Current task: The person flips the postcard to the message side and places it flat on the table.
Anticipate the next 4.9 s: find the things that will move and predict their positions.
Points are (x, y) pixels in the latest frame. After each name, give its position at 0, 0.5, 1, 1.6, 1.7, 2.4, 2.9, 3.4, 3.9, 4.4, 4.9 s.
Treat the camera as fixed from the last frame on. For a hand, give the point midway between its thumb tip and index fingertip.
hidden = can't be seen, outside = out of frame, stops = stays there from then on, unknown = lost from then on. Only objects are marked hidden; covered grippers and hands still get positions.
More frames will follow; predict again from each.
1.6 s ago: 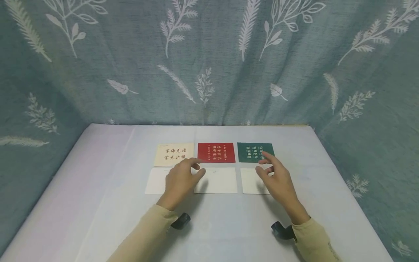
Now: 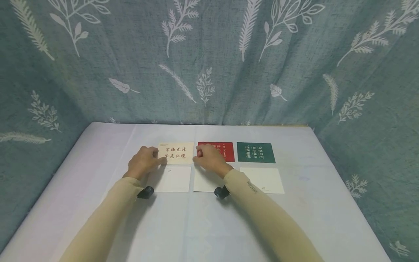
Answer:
cream postcard with calligraphy: (174, 153) (175, 153) (175, 153) (174, 149) (175, 148) (181, 151) stops
left hand: (157, 157) (157, 159) (159, 156) (153, 147) (152, 145) (155, 150) (157, 150) stops
right hand: (190, 157) (189, 159) (187, 159) (187, 150) (187, 146) (197, 146) (197, 148) (199, 146) (201, 145) (199, 146) (198, 149)

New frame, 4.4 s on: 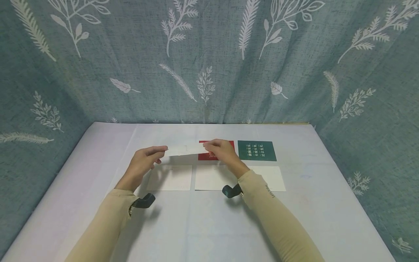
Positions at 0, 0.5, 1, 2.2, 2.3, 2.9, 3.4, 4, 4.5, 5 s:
cream postcard with calligraphy: (185, 149) (184, 149) (182, 148) (175, 145) (176, 146) (176, 150) stops
left hand: (161, 149) (160, 150) (158, 150) (154, 144) (154, 145) (156, 150) (157, 152) (155, 150) (174, 150) (192, 150)
right hand: (200, 145) (199, 148) (198, 147) (190, 146) (190, 148) (191, 156) (188, 158) (192, 148) (212, 148) (227, 150)

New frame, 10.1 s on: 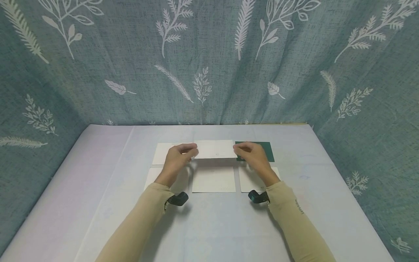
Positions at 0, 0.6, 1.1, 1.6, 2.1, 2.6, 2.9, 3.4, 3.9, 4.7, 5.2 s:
left hand: (192, 148) (189, 147) (189, 145) (191, 145) (191, 150) (192, 153) (191, 155) (192, 158) (191, 160) (211, 150) (228, 149)
right hand: (228, 148) (229, 147) (228, 145) (228, 146) (227, 149) (226, 154) (224, 154) (224, 157) (226, 157) (252, 147) (267, 148)

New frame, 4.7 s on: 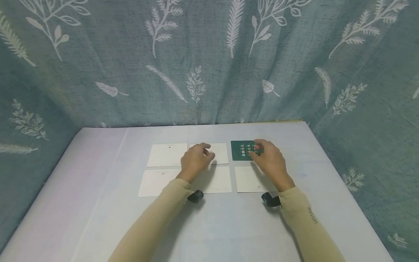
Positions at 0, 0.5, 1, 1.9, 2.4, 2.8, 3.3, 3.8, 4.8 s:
dark green postcard: (249, 151) (249, 151) (249, 151) (251, 150) (251, 150) (253, 146) (256, 143) (254, 145) (251, 147)
left hand: (206, 151) (223, 149) (229, 148) (231, 154) (230, 150) (231, 144) (230, 139) (227, 142) (225, 146)
right hand: (247, 147) (262, 147) (266, 149) (261, 150) (261, 149) (265, 144) (271, 141) (269, 142) (264, 147)

